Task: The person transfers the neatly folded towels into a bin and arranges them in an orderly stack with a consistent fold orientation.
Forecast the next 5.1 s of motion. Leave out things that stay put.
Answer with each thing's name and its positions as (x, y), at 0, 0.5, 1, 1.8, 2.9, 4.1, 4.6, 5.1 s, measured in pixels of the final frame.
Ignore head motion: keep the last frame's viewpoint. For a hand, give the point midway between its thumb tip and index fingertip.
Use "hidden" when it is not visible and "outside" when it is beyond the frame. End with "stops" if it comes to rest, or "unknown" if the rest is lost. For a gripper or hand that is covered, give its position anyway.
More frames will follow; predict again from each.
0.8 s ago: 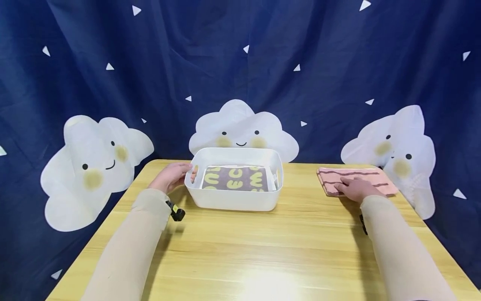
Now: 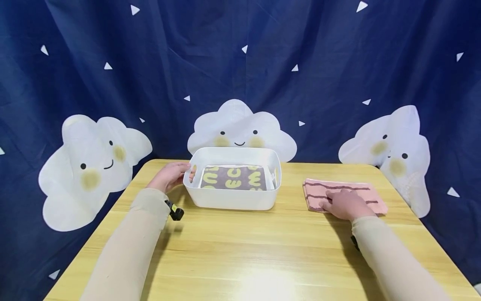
folded pink towel with wavy stripes: (344, 196) (332, 208) (318, 221) (290, 235) (290, 237) (287, 237) (286, 237) (283, 234)
left hand: (190, 166) (190, 167) (190, 167) (189, 167) (189, 164) (243, 235) (243, 237) (235, 234)
right hand: (323, 199) (311, 214) (299, 229) (271, 244) (309, 213) (320, 236) (319, 237) (317, 229)

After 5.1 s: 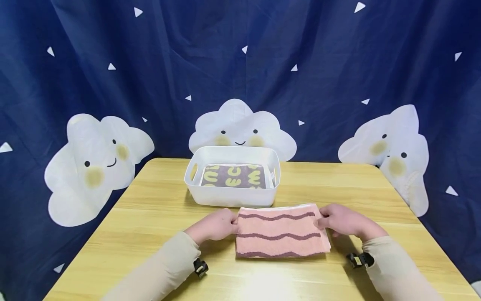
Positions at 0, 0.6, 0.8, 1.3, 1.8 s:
folded pink towel with wavy stripes: (281, 231) (272, 210) (266, 200) (249, 178) hidden
left hand: (234, 231) (220, 211) (214, 200) (203, 175) unknown
right hand: (315, 227) (310, 202) (305, 194) (287, 174) unknown

